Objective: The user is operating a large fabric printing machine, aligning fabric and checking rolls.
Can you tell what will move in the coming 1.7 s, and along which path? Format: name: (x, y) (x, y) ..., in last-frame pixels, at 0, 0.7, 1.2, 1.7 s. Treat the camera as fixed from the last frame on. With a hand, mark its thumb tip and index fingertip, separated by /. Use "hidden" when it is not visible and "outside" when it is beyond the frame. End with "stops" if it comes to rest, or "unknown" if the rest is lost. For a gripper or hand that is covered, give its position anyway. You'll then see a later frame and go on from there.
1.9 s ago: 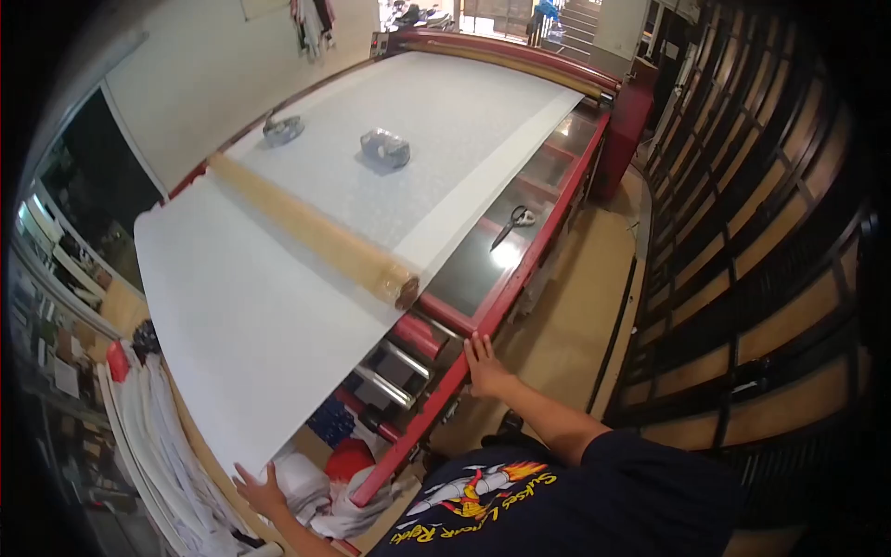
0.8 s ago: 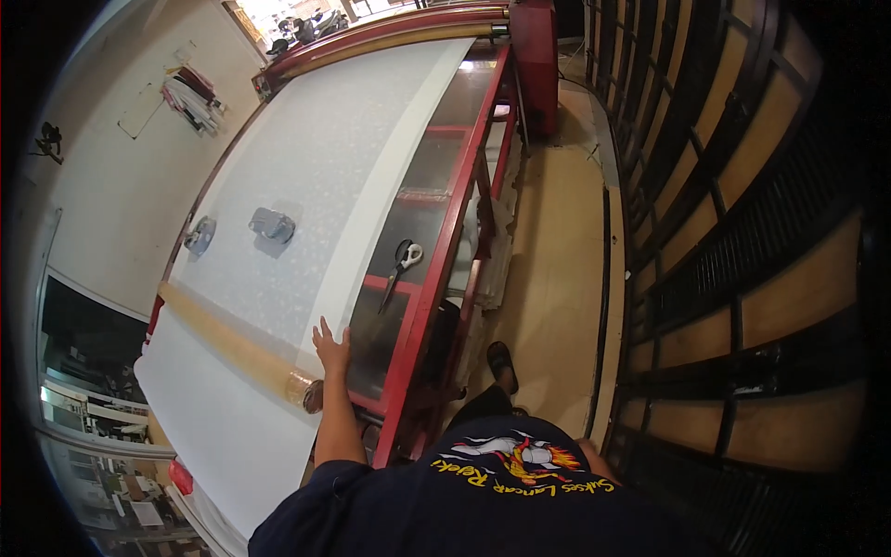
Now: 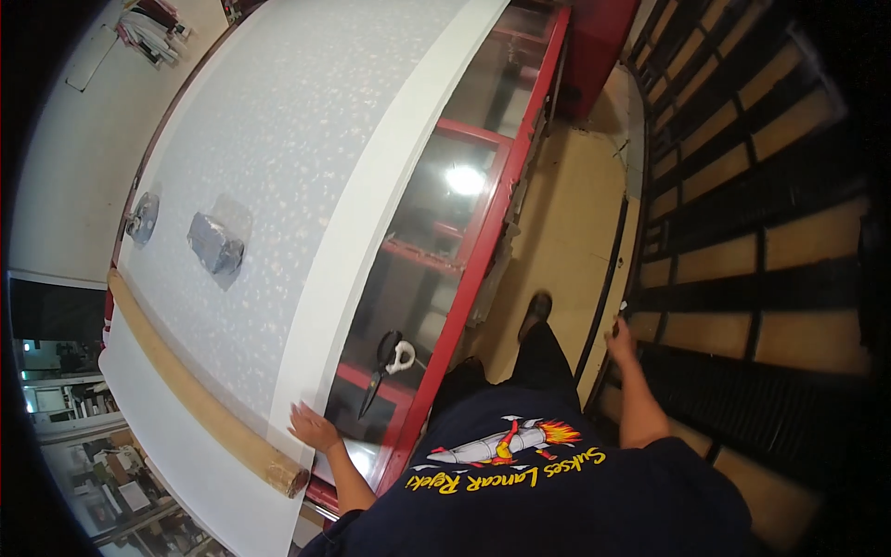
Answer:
white fabric sheet: (265, 237) (345, 118) (361, 129) hidden
left hand: (304, 407)/(299, 402) (410, 176)/(391, 160) (426, 180)/(402, 167) unknown
right hand: (606, 334)/(615, 316) (425, 213)/(406, 206) (430, 222)/(416, 216) (469, 147)/(464, 152)

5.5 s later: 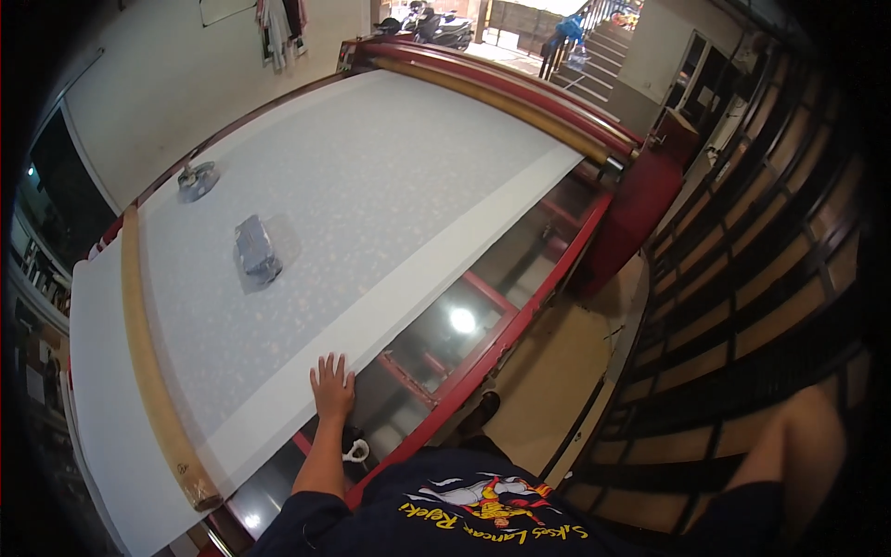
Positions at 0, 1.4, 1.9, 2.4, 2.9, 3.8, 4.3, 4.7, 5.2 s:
white fabric sheet: (313, 265) (288, 293) (301, 275) (303, 270) (305, 265) stops

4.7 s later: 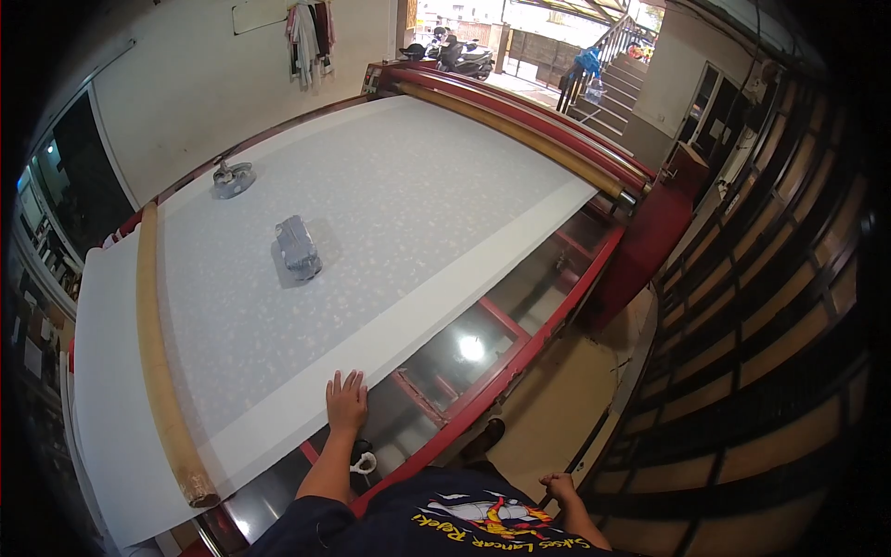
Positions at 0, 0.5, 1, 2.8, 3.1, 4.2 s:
right hand: (539, 479)/(540, 480) (534, 485)/(540, 485) (538, 499)/(545, 499) stops

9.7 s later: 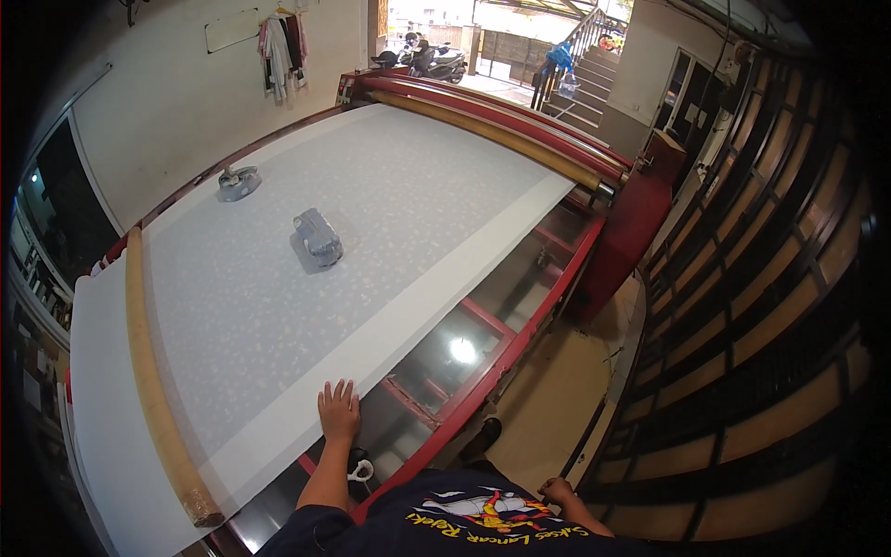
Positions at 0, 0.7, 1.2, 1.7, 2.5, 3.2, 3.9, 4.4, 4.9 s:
right hand: (535, 492)/(542, 492) (539, 491)/(546, 491) (535, 492)/(542, 493) (536, 493)/(542, 493) (537, 492)/(544, 492) (542, 491)/(548, 492) (541, 493)/(548, 493) (537, 487)/(545, 486) (502, 418)/(507, 403)

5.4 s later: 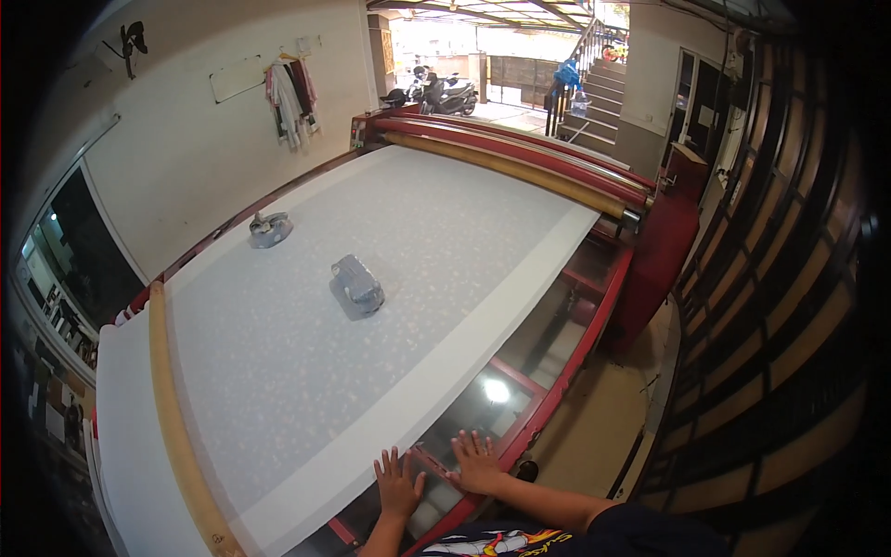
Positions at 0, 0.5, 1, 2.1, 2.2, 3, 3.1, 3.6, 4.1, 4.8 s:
left hand: (423, 475)/(405, 452) (426, 477)/(410, 454) (427, 476)/(411, 452) (430, 479)/(413, 454) (432, 478)/(416, 453) (437, 478)/(420, 454) stops
right hand: (447, 471)/(454, 437) (439, 464)/(446, 428) (436, 467)/(445, 432) (454, 479)/(459, 445) (449, 474)/(454, 439) (450, 477)/(457, 441) (455, 479)/(460, 445) (485, 493)/(487, 461) (491, 495)/(495, 460) (492, 494)/(497, 460)

